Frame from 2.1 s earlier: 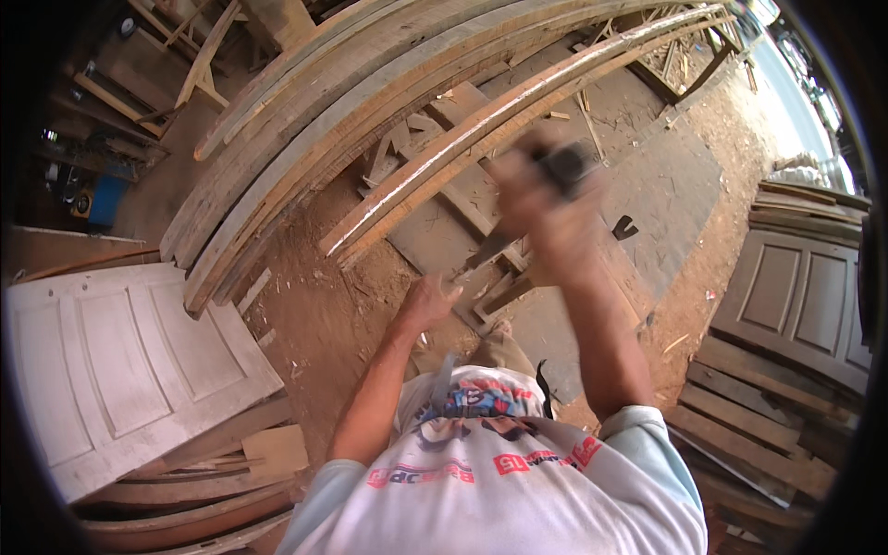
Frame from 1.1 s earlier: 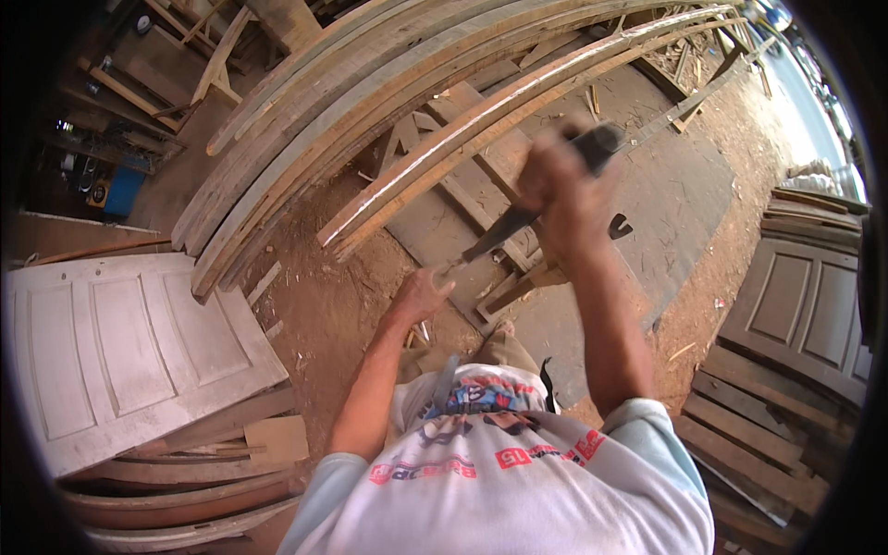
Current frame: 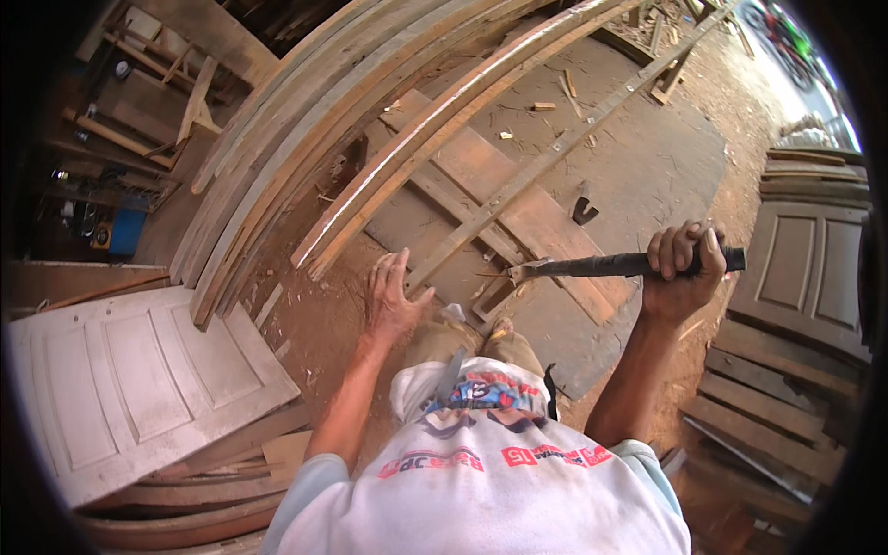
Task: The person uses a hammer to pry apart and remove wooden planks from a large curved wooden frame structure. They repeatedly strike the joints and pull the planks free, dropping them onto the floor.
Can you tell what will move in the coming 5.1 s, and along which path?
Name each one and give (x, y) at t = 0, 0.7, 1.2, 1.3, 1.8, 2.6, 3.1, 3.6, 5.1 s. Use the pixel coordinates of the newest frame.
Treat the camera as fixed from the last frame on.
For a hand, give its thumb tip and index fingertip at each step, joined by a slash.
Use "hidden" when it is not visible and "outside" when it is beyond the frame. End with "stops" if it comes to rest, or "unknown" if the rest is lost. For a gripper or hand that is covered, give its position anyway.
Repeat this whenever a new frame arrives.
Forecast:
claw hammer with black handle: (610, 265) (660, 324) (713, 278) (721, 276) (707, 204) (568, 135) (465, 194) (502, 190) (553, 170)
long thin wooden plank: (544, 161) (563, 130) (563, 130) (563, 130) (563, 130) (563, 130) (520, 158) (520, 159) (525, 169)
left hand: (426, 284)/(409, 249) (556, 245)/(554, 235) (588, 228)/(558, 191) (594, 257)/(569, 227) (534, 304)/(512, 305) (404, 274)/(406, 298) (405, 263)/(409, 304) stops
right hand: (710, 235)/(697, 232) (682, 293)/(678, 296) (715, 269)/(713, 256) (726, 258)/(727, 248) (735, 156)/(717, 154) (568, 105)/(545, 92) (415, 209)/(421, 197) (481, 206)/(483, 187) (562, 165)/(537, 173)

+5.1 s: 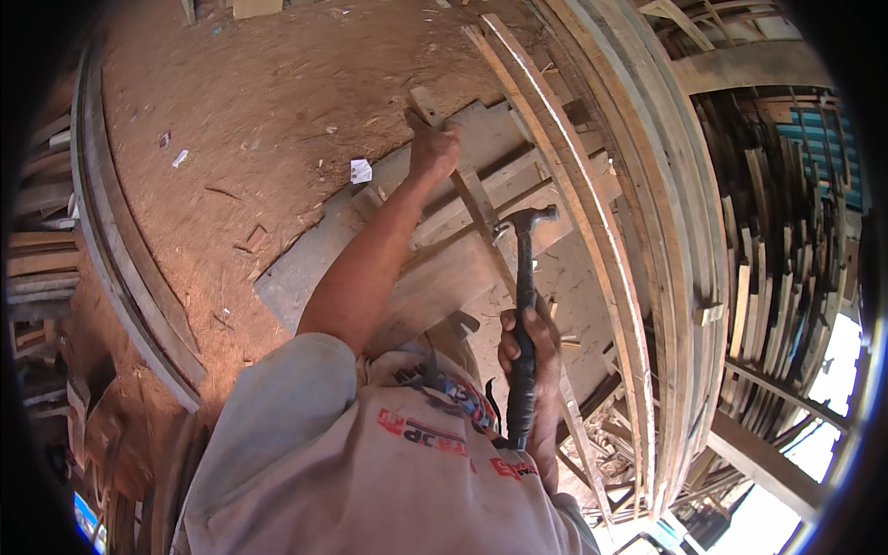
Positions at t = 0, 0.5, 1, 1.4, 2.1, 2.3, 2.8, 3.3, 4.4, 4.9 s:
claw hammer with black handle: (526, 302) (540, 310) (526, 309) (526, 317) (600, 347) (581, 346) (566, 251) (529, 207) (559, 221) (565, 252)
long thin wooden plank: (509, 275) (513, 276) (508, 271) (511, 281) (517, 277) (514, 272) (516, 276) (516, 274) (515, 291) (516, 296)
left hand: (455, 123)/(409, 113) (456, 125)/(410, 114) (455, 120)/(409, 111) (474, 139)/(444, 115) (454, 120)/(407, 112) (453, 127)/(416, 109) (460, 123)/(411, 112) (460, 120)/(406, 111) (454, 118)/(421, 100) (451, 132)/(416, 114)
right hand: (534, 313)/(523, 285) (515, 336)/(520, 335) (516, 333)/(527, 334) (514, 345)/(522, 341) (607, 373)/(596, 315) (569, 352)/(581, 327) (608, 184)/(613, 194) (521, 96)/(543, 122) (650, 221)/(645, 235) (683, 262)/(667, 271)

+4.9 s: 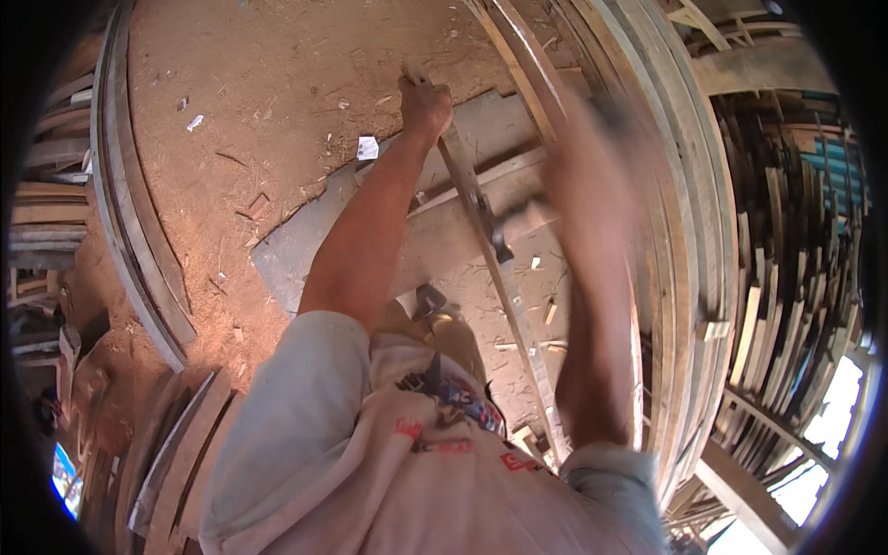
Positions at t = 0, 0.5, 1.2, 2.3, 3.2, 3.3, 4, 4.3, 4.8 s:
claw hammer with black handle: (538, 211) (564, 465) (517, 449) (567, 494) (545, 458) (548, 457) (583, 451) (617, 446) (627, 426)
long thin wooden plank: (499, 280) (457, 253) (514, 316) stops
left hand: (448, 104)/(416, 86) (414, 62)/(410, 70) (595, 253)/(603, 221) (566, 424)/(581, 404) (477, 212)/(475, 190) (476, 208)/(475, 192) (477, 209)/(475, 202) (476, 201)/(472, 194) (452, 249)/(441, 232)
right hand: (682, 235)/(662, 244) (633, 512)/(625, 503) (515, 434)/(510, 438) (583, 490)/(572, 479) (564, 468)/(555, 448) (581, 476)/(567, 452) (649, 507)/(631, 473) (665, 494)/(647, 462) (687, 442)/(668, 416)

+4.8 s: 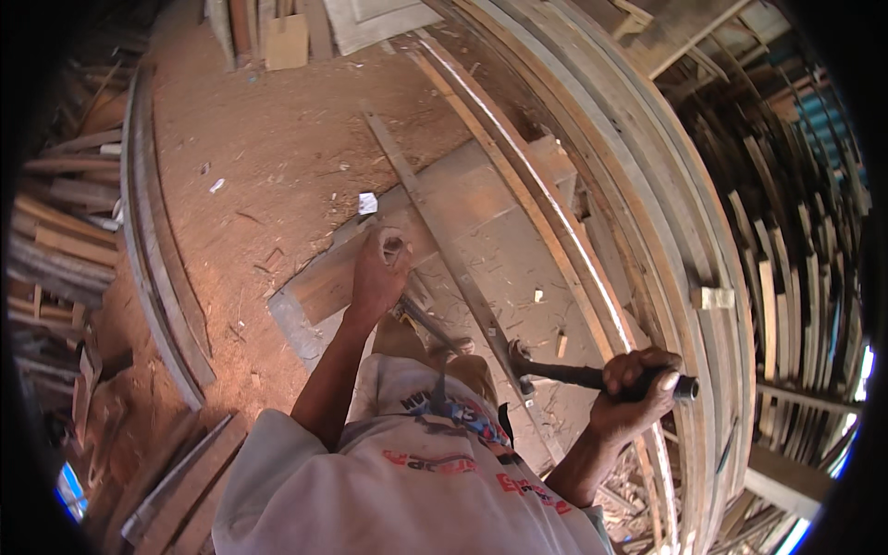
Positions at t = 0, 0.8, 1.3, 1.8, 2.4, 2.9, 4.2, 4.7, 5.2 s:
claw hammer with black handle: (590, 377) (398, 148) (377, 139) (400, 141) (431, 159) (395, 128) (365, 144) (350, 140) (328, 175)
long thin wooden plank: (479, 308) (479, 308) (479, 308) (436, 246) (391, 215) (440, 247) (452, 251) (460, 255) (423, 251)
left hand: (407, 245)/(397, 233) (390, 228)/(384, 220) (409, 126)/(420, 143) (426, 116)/(412, 120) (435, 175)/(423, 166) (528, 299)/(505, 302) (528, 301)/(514, 301) (523, 323)/(513, 306) (449, 338)/(454, 319)
right hand: (673, 381)/(645, 362) (394, 115)/(433, 96) (480, 86)/(441, 76) (517, 134)/(467, 142) (541, 129)/(495, 157) (389, 42)/(405, 67) (345, 68)/(388, 62) (367, 89)/(389, 108) (292, 215)/(353, 200)

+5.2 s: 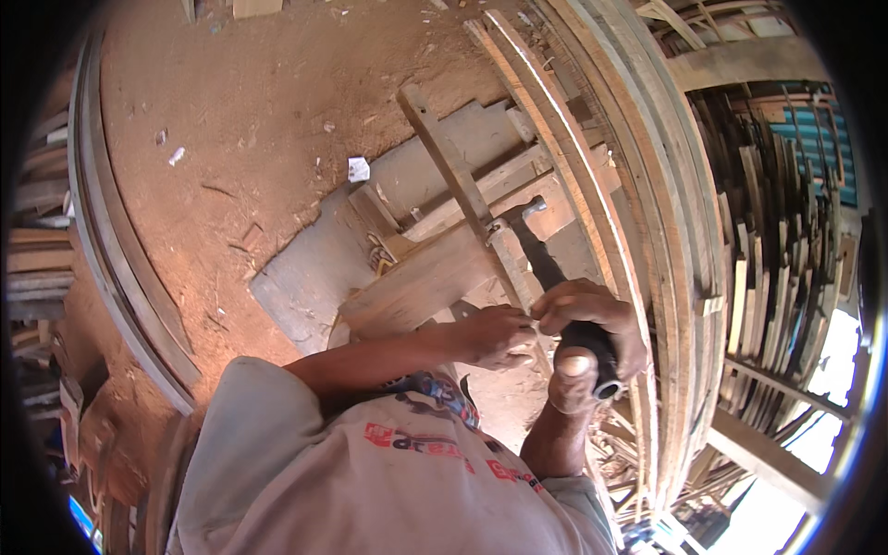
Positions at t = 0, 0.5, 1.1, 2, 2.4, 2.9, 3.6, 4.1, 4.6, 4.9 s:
claw hammer with black handle: (552, 280) (571, 296) (587, 263) (600, 273) (554, 343) (612, 236) (571, 284) (610, 258) (573, 220) (587, 221)
long thin wooden plank: (513, 280) (588, 391) (543, 297) (568, 310) (572, 310) (584, 288) (584, 287) (582, 286) (574, 275) (578, 271)
left hand: (525, 357)/(527, 337) (429, 279)/(430, 266) (433, 179)/(459, 155) (401, 181)/(424, 186) (390, 187)/(413, 189) (395, 181)/(416, 184) stops
right hand: (569, 371)/(567, 306) (569, 281)/(589, 276) (695, 276)/(666, 276) (646, 317)/(633, 312) (616, 442)/(601, 428) (639, 288)/(625, 278) (634, 403)/(612, 381) (649, 325)/(636, 326) (624, 269)/(617, 273) (651, 271)/(631, 275)

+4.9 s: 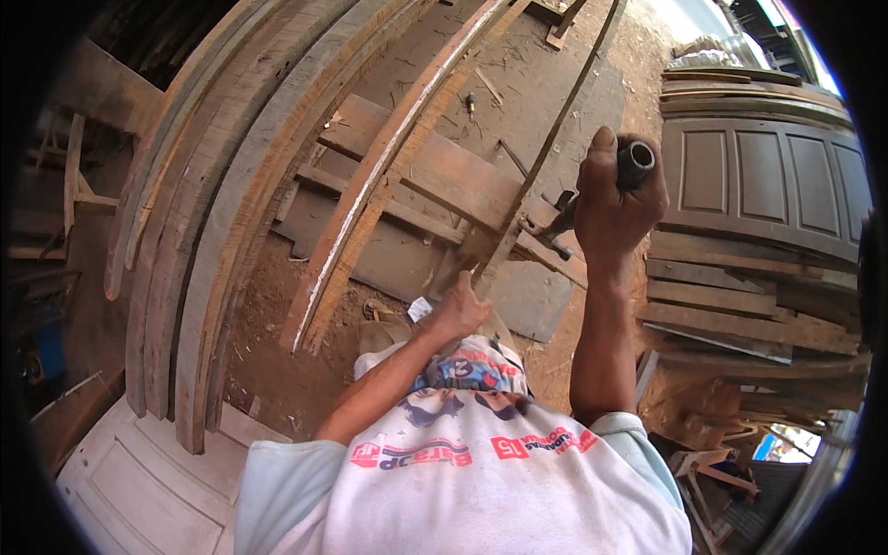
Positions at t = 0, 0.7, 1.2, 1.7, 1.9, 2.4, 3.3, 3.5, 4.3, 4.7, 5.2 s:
claw hammer with black handle: (574, 211) (557, 148) (552, 163) (572, 159) (580, 208) (597, 193) (630, 167) (605, 184) (641, 192) (671, 252) (675, 287)
long thin wooden plank: (547, 153) (541, 160) (533, 174) (530, 176) (547, 157) (548, 141) (559, 144) (556, 115) (590, 98) stops
left hand: (488, 301)/(466, 277) (486, 308)/(469, 267) (482, 314)/(466, 292) (482, 303)/(463, 282) (488, 298)/(467, 277) (491, 294)/(469, 272) (500, 282)/(478, 257) (493, 279)/(471, 256) (519, 254)/(505, 213) (580, 277)/(576, 249) (594, 283)/(587, 279)
right hand: (594, 132)/(600, 152) (547, 39)/(554, 55) (540, 63)/(542, 74) (563, 99)/(565, 111) (610, 196)/(601, 190) (661, 153)/(646, 163) (695, 127)/(687, 137) (677, 128)/(665, 143) (712, 170)/(700, 175) (728, 243)/(718, 245) (687, 255)/(684, 266)

